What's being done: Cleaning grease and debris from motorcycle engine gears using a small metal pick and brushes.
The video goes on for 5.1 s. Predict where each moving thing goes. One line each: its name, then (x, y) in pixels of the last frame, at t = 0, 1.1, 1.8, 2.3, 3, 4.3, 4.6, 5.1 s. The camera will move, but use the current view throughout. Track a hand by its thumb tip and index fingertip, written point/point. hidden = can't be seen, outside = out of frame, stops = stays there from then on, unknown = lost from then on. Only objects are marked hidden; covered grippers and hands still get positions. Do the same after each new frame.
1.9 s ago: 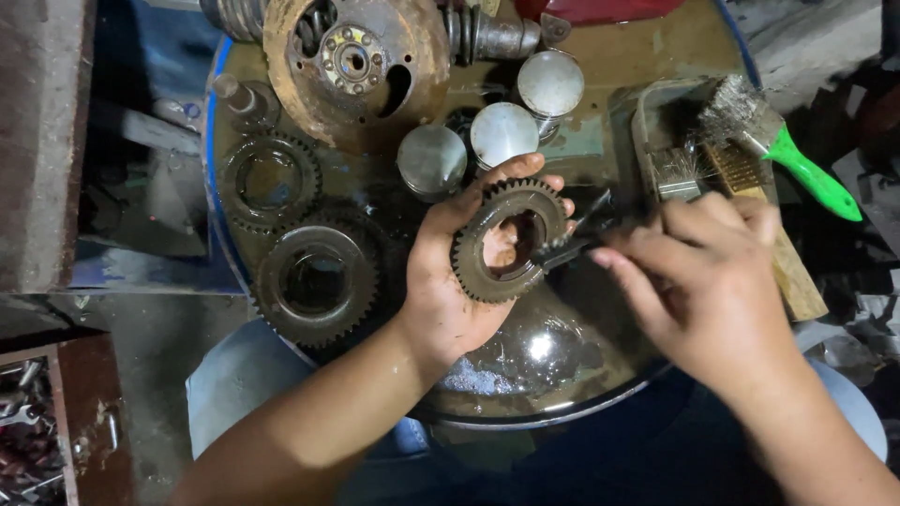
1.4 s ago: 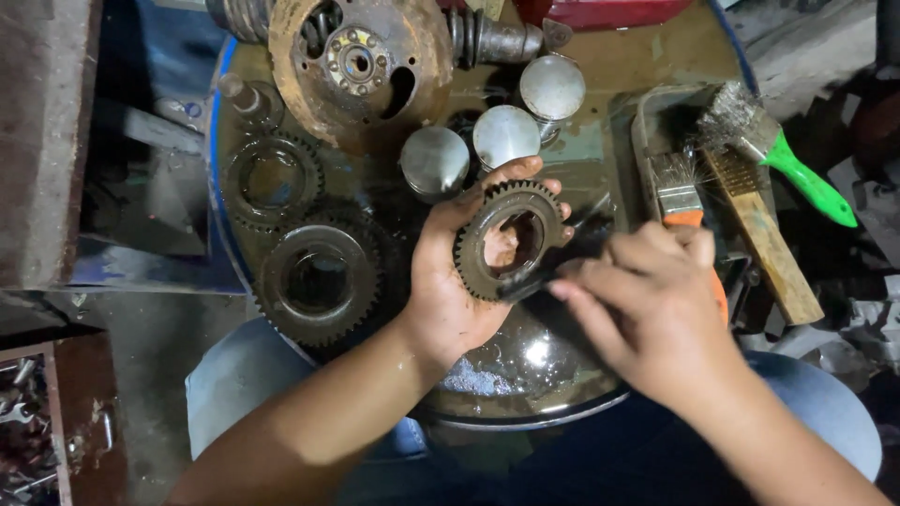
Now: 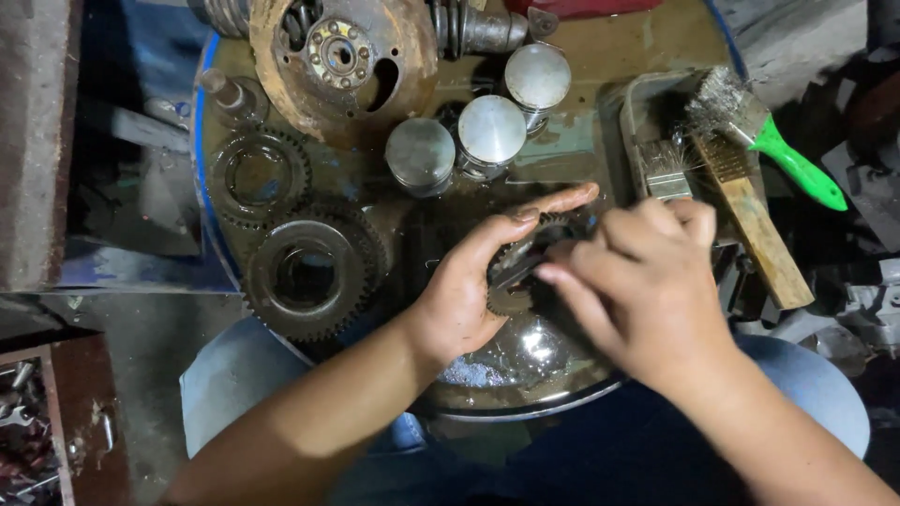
toothed steel ring gear: (529, 263) (531, 277) (522, 255) (504, 235) (520, 249) (529, 257) (523, 248) (477, 221)
small black wire brush: (529, 264) (553, 267) (535, 281) (546, 265) (590, 228) (556, 253) (561, 251) (571, 237)
left hand: (525, 219)/(584, 196) (554, 232)/(587, 212) (513, 213)/(576, 183) (473, 191)/(534, 164) (506, 195)/(567, 174) (520, 210)/(583, 193) (508, 199)/(570, 193) (421, 164)/(501, 152)
right hand: (541, 273)/(565, 266) (569, 259)/(599, 262) (559, 295)/(553, 294) (557, 284)/(579, 272) (602, 236)/(622, 230) (571, 266)/(580, 254) (577, 263)/(595, 250) (605, 264)/(573, 213)

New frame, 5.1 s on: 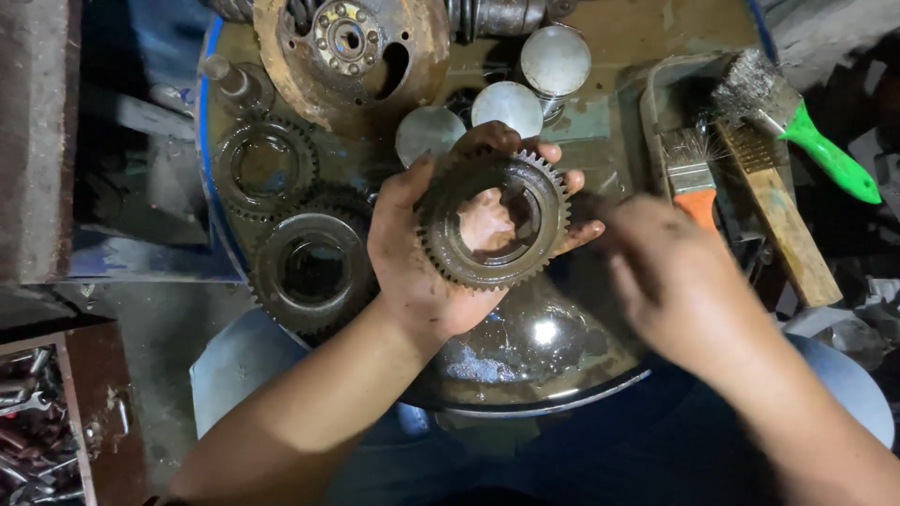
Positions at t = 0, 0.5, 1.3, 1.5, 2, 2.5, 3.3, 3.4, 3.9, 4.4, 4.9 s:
toothed steel ring gear: (492, 218) (499, 223) (468, 201) (467, 199) (464, 194) (463, 193) (483, 206) (490, 213) (506, 227) stops
small black wire brush: (588, 232) (598, 218) (568, 261) (600, 239) (637, 210) (635, 198) (659, 181) (639, 199) (581, 242) (548, 271) (531, 285)
left hand: (433, 157)/(518, 145) (436, 162)/(526, 158) (394, 150)/(475, 132) (393, 141)/(473, 128) (390, 141)/(465, 125) (391, 139)/(461, 123) (427, 145)/(513, 131) (440, 155)/(515, 138) (466, 171)/(536, 155) (458, 170)/(529, 151) (470, 178)/(531, 156)
right hand: (622, 260)/(590, 207) (620, 244)/(598, 211) (589, 291)/(557, 255) (620, 268)/(594, 233) (663, 237)/(639, 212) (661, 223)/(655, 191) (679, 212)/(677, 184) (664, 223)/(650, 199) (606, 255)/(616, 234) (569, 282)/(584, 266) (549, 281)/(582, 289)

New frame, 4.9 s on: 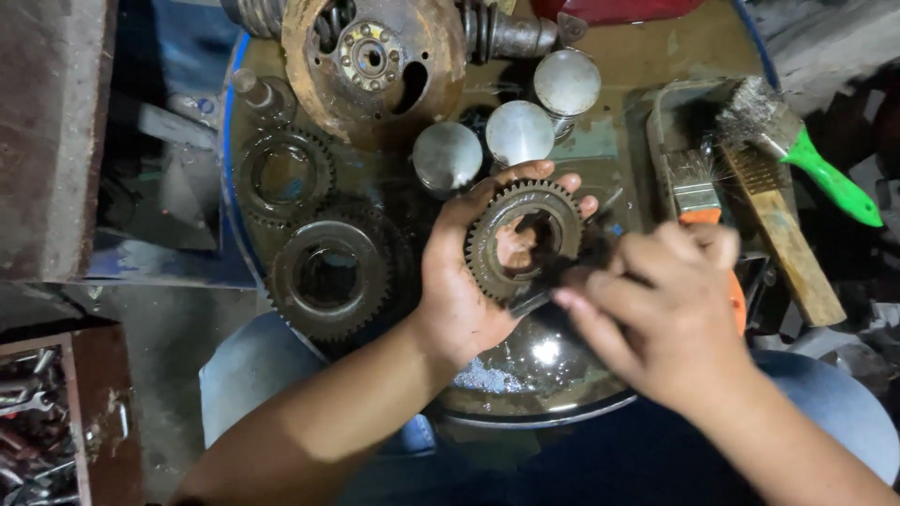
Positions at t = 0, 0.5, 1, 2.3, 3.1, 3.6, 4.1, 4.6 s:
toothed steel ring gear: (525, 243) (528, 242) (548, 281) (539, 272) (551, 259) (550, 272) stops
small black wire brush: (541, 297) (586, 259) (583, 310) (589, 294) (605, 251) (579, 279) (604, 252) (587, 254)
left hand: (487, 191)/(546, 172) (487, 194)/(546, 171) (499, 225)/(568, 208) (495, 226)/(549, 202) (523, 206)/(573, 193) (536, 221)/(585, 215) (547, 237)/(573, 231) (544, 243)/(571, 230)
right hand: (559, 293)/(592, 303) (611, 247)/(641, 263) (606, 302)/(650, 326) (621, 280)/(662, 307) (633, 236)/(670, 259) (596, 269)/(633, 283) (633, 239)/(682, 269) (610, 247)/(641, 274)

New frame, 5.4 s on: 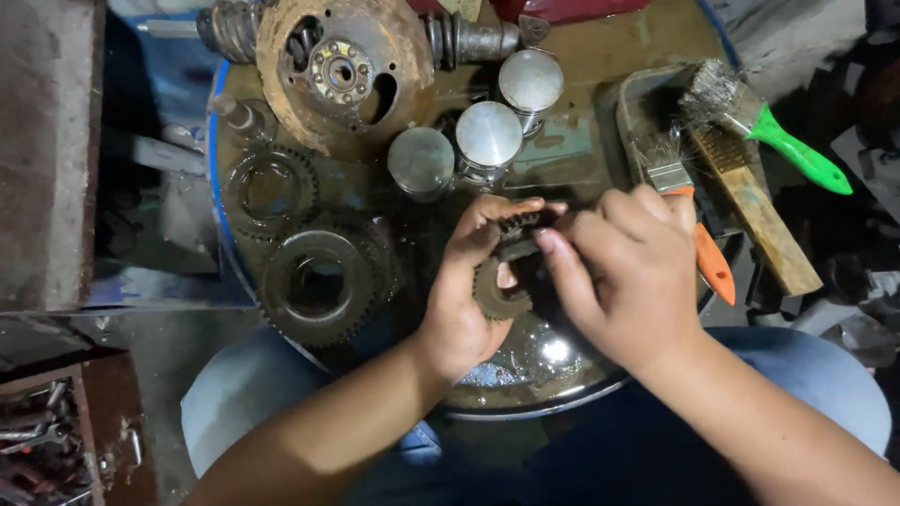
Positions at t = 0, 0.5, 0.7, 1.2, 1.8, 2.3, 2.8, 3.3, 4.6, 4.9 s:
toothed steel ring gear: (508, 267) (498, 259) (502, 262) (498, 261) (479, 240) (504, 255) (496, 251) (515, 270) (504, 256) (498, 248)
small black wire brush: (526, 246) (521, 228) (521, 230) (522, 229) (524, 248) (555, 236) (545, 243) (553, 241) (548, 256) (538, 269)
left hand: (490, 229)/(528, 214) (464, 216)/(505, 207) (472, 219)/(516, 203) (471, 220)/(512, 205) (445, 204)/(477, 183) (477, 217)/(518, 200) (454, 213)/(504, 194) (495, 219)/(538, 213) (471, 209)/(525, 200) (463, 208)/(512, 192)
right hand: (548, 232)/(578, 254) (543, 211)/(578, 229) (544, 211)/(579, 232) (544, 208)/(580, 235) (541, 234)/(570, 252) (574, 217)/(609, 240) (566, 226)/(603, 251) (576, 224)/(613, 250) (568, 246)/(604, 266) (554, 257)/(589, 272)

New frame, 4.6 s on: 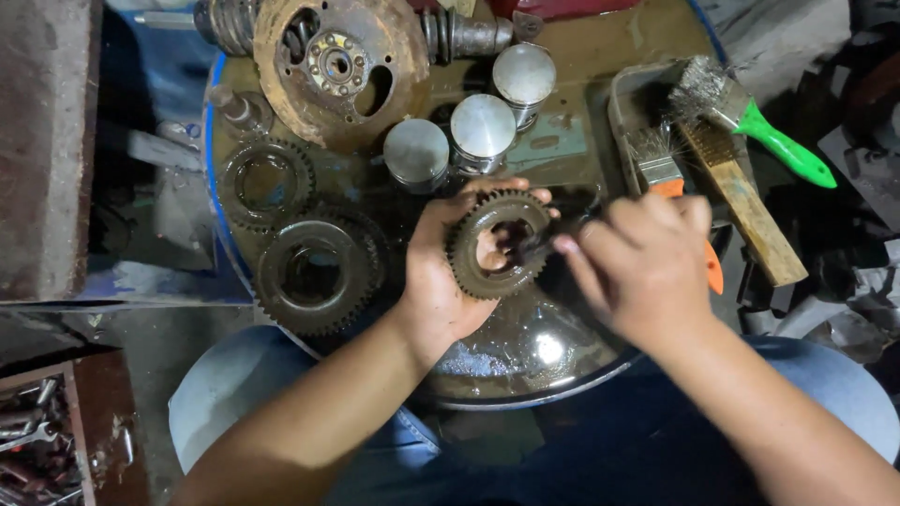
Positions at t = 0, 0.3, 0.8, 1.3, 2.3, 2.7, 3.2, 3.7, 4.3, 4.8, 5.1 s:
toothed steel ring gear: (499, 243) (493, 236) (495, 239) (483, 230) stops
small black wire brush: (543, 245) (532, 258) (528, 269) (520, 277) (527, 257) (531, 255) (509, 280) (507, 279) (542, 236) (525, 264) (546, 229)
left hand: (467, 196)/(520, 187) (458, 195)/(507, 180) (459, 193)/(509, 184) (439, 189)/(495, 172) (429, 173)/(500, 172) (431, 174)/(501, 172) (433, 172)/(498, 171) (438, 184)/(492, 170) (450, 195)/(493, 170) (455, 199)/(488, 173) (459, 198)/(497, 176)
right hand: (562, 235)/(598, 254) (548, 246)/(583, 261) (543, 253)/(574, 263) (534, 268)/(569, 279) (549, 249)/(584, 261) (553, 246)/(588, 260) (514, 296)/(545, 289) (514, 293)/(542, 294) (554, 249)/(578, 263) (532, 274)/(554, 287) (557, 244)/(582, 251)

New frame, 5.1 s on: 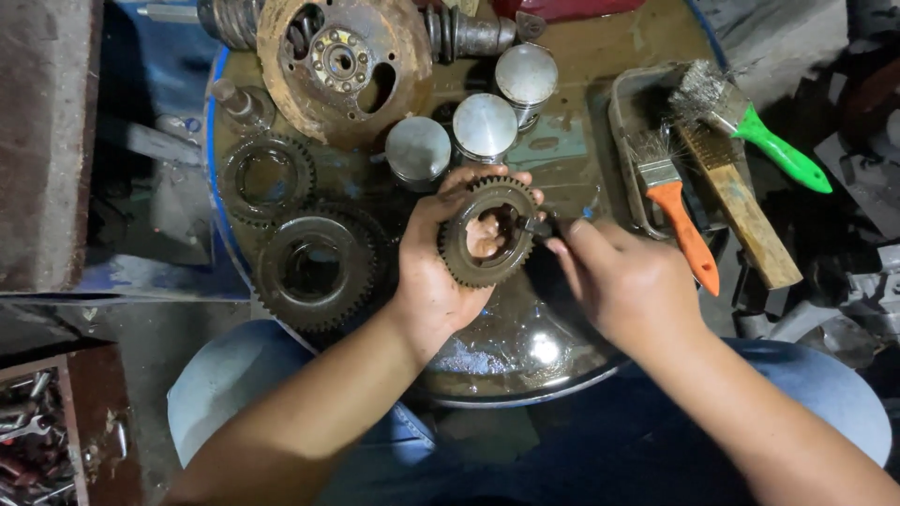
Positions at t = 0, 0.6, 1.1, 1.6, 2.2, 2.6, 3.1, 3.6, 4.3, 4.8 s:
small black wire brush: (546, 231) (515, 274) (528, 260) (537, 252) (545, 258) (552, 258) (551, 256) (558, 261) stops
right hand: (557, 245)/(582, 253) (519, 290)/(545, 291) (534, 272)/(551, 274) (544, 263)/(569, 269) (545, 277)/(564, 275) (550, 282)/(547, 263) (554, 274)/(551, 260) (556, 275)/(547, 264) (573, 263)/(537, 285) (570, 268)/(542, 290)

